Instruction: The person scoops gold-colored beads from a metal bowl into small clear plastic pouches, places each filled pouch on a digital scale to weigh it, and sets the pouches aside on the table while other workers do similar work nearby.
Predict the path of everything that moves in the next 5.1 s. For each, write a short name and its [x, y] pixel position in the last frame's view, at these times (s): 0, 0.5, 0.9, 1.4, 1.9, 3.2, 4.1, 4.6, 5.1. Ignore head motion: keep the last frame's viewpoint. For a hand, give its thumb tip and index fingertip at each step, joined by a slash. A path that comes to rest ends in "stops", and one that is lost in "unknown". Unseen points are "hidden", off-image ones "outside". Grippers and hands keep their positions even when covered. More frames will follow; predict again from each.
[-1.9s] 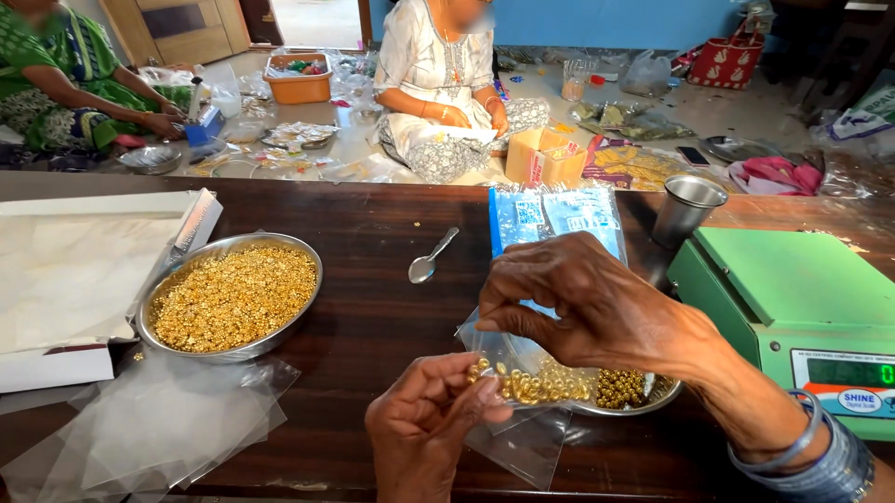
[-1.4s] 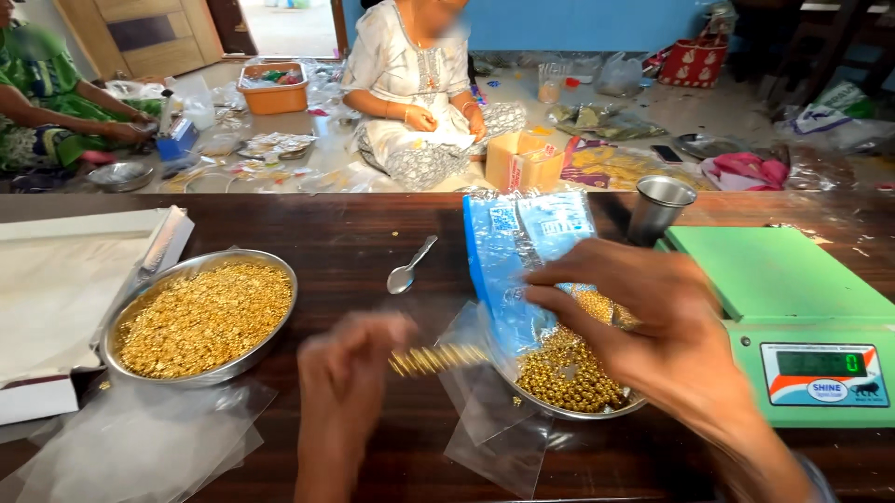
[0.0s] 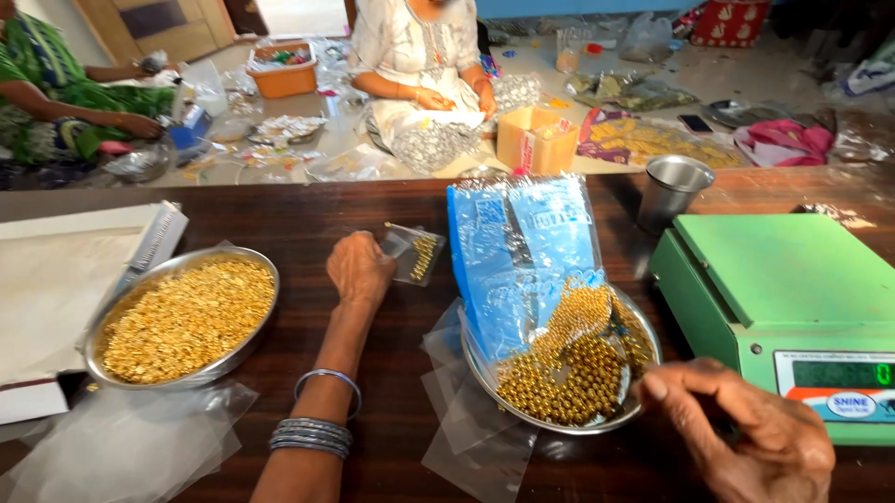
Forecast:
small clear pouch of gold beads: [415, 256] [385, 260] stops
blue plastic bead bag: [529, 261] [529, 261] [529, 261] [541, 277] [537, 279] [548, 281] [527, 288] stops
empty clear plastic pouch: [480, 450] [480, 450] [480, 450] [480, 450] [480, 450] [480, 450] [480, 450] [487, 464] [494, 468]
left hand: [383, 259]/[378, 259] [371, 260]/[353, 265] [475, 240]/[452, 261] [511, 267]/[507, 258] [505, 261]/[496, 269] [516, 281]/[487, 277] [454, 455]/[451, 409] [452, 478]/[443, 430] [479, 451]/[466, 425]
right hand: [654, 383]/[653, 368] [623, 359]/[614, 338] [618, 301]/[612, 265] [604, 319]/[617, 289] [610, 324]/[620, 286] [567, 416]/[550, 367] [562, 375]/[550, 368] [564, 361]/[553, 349] [558, 372]/[549, 365]

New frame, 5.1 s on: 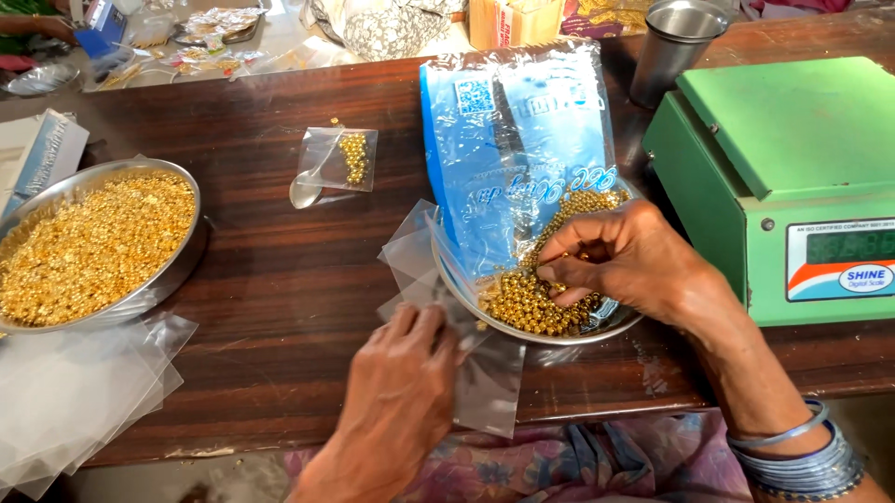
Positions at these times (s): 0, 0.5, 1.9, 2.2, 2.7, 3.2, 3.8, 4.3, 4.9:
empty clear plastic pouch: [478, 380] [465, 378] [264, 327] [201, 293] [208, 304] stops
small clear plastic pouch: hidden hidden [426, 338] [426, 338] [426, 338] [449, 377] [457, 395] [443, 380] [474, 229]
left hand: [462, 363]/[447, 337] [456, 391]/[431, 339] [305, 343]/[235, 308] [280, 313]/[229, 290] [474, 450]/[419, 356] [447, 438]/[433, 394] [449, 417]/[436, 384] [414, 437]/[409, 430] [369, 251]/[360, 250]
right hand: [550, 271]/[540, 265] [550, 271]/[547, 262] [551, 275]/[553, 262] [553, 275]/[557, 259] [546, 274]/[553, 268] [548, 274]/[551, 260] [548, 281]/[547, 275] [546, 279]/[541, 270] [570, 300]/[541, 315]

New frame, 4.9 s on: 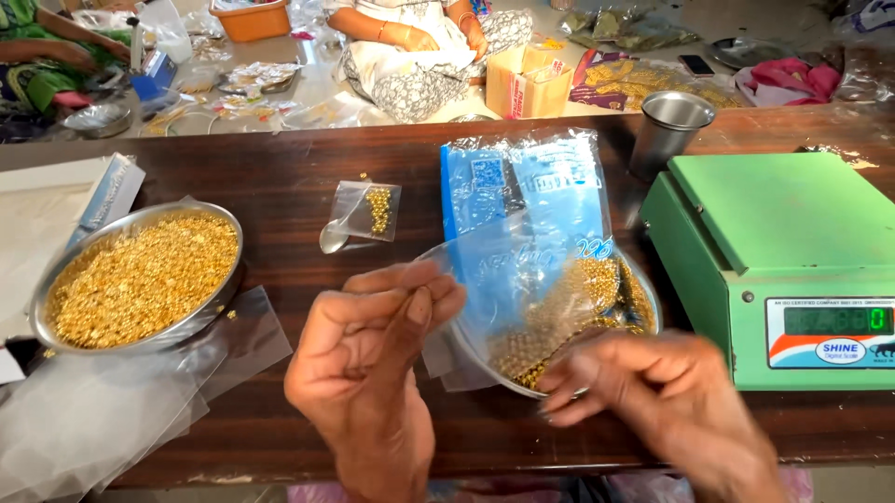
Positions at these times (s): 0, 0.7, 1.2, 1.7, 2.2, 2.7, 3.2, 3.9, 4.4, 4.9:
small clear plastic pouch: [506, 291] [441, 357] [447, 413] [439, 441] [507, 484] [486, 472] [451, 458] [395, 410] [462, 372] [556, 338]
left hand: [414, 303]/[406, 301] [470, 424]/[416, 374] outside/[423, 428] [428, 481]/[409, 398] outside/[489, 416] [443, 462]/[438, 463] [453, 453]/[455, 424] [363, 423]/[373, 358] [438, 321]/[455, 286] [523, 339]/[537, 304]
right hand: [580, 350]/[553, 362] [502, 373]/[506, 385] [432, 479]/[458, 484] [466, 447]/[482, 446] [523, 480]/[531, 438] [513, 470]/[502, 441] [551, 379]/[519, 363] [554, 356]/[611, 339] [548, 381]/[545, 349] [578, 367]/[567, 350]

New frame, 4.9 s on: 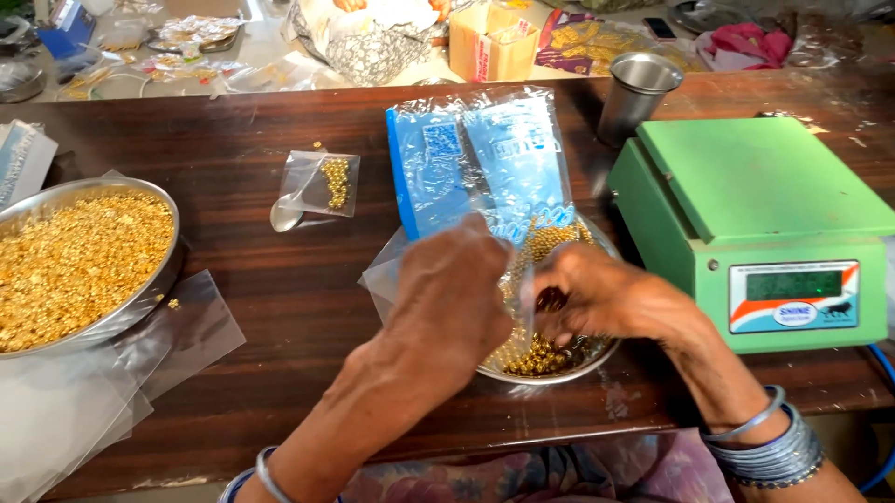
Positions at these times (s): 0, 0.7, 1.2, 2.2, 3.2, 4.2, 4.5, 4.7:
small clear plastic pouch: [510, 307] [504, 320] [490, 316] [471, 308] [494, 317] [521, 262] [510, 286] [501, 293]
left hand: [478, 309]/[492, 272] [493, 298]/[484, 277] [482, 288]/[483, 257] [462, 284]/[462, 246] [511, 310]/[483, 271] [501, 246]/[488, 229] [513, 243]/[475, 259] [527, 240]/[484, 246]
right hand: [535, 334]/[525, 318] [515, 277]/[501, 266] [561, 299]/[547, 286] [515, 351]/[534, 311] [521, 277]/[500, 258] [562, 273]/[548, 267] [561, 265]/[544, 262] [547, 269]/[530, 266]

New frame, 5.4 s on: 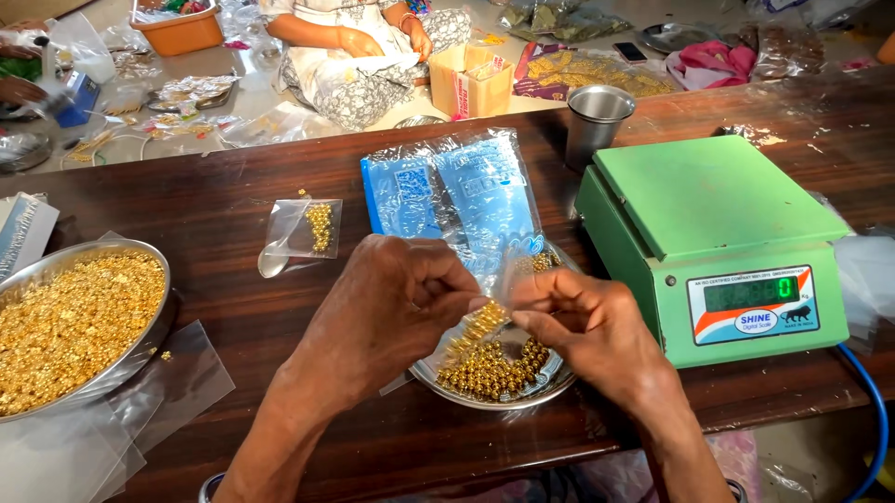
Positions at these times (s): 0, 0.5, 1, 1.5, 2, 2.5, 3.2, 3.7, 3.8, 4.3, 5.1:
small clear plastic pouch: [484, 319] [432, 321] [441, 332] [473, 339] [500, 311] [826, 172] [756, 207] [788, 208] stops
left hand: [482, 301]/[471, 303] [445, 261]/[419, 302] [479, 316]/[464, 335] [474, 301]/[438, 342] [491, 308]/[475, 303] [771, 99]/[772, 102] [689, 211]/[656, 206] [625, 205]/[580, 178] [625, 205]/[581, 181] [617, 210]/[574, 189] [635, 206]/[589, 205]
right hand: [523, 325]/[510, 301] [516, 342]/[486, 365] [518, 358]/[509, 326] [526, 317]/[519, 321] [537, 317]/[529, 308] [508, 349]/[504, 344] [508, 352]/[501, 344] [517, 354]/[511, 350] [517, 355]/[511, 351] [515, 358]/[511, 356] [521, 361]/[516, 363]

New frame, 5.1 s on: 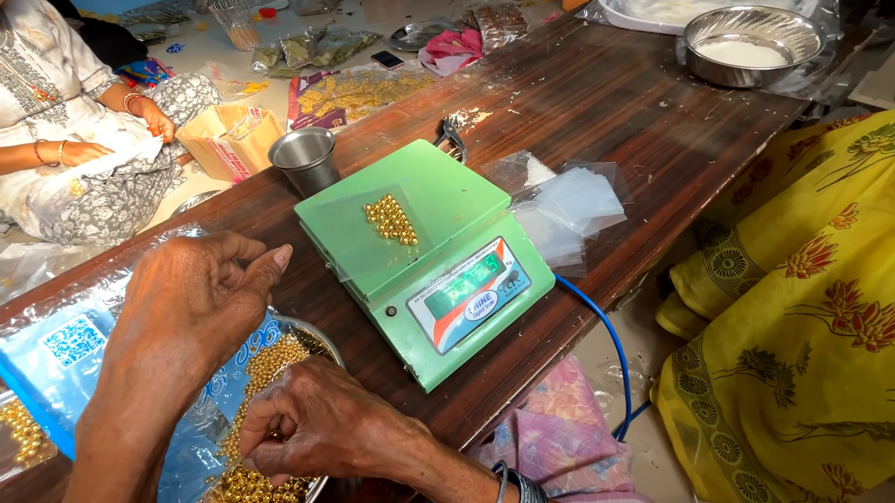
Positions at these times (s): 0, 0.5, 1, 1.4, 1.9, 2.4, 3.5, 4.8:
small clear plastic pouch: [380, 222] [380, 222] [380, 222] [380, 222] [334, 236] outside outside outside
left hand: [289, 259]/[260, 271] [297, 259]/[272, 273] [295, 239]/[292, 262] [342, 237]/[317, 291] [296, 252]/[294, 259] [129, 471]/[100, 464] [253, 469]/[245, 441] [288, 466]/[232, 470]
right hand: [261, 461]/[264, 462] [261, 458]/[261, 459] [259, 456]/[267, 454] [251, 459]/[250, 447] [247, 462]/[251, 452] [251, 404]/[241, 405] [258, 389]/[248, 386] [223, 442]/[199, 434]

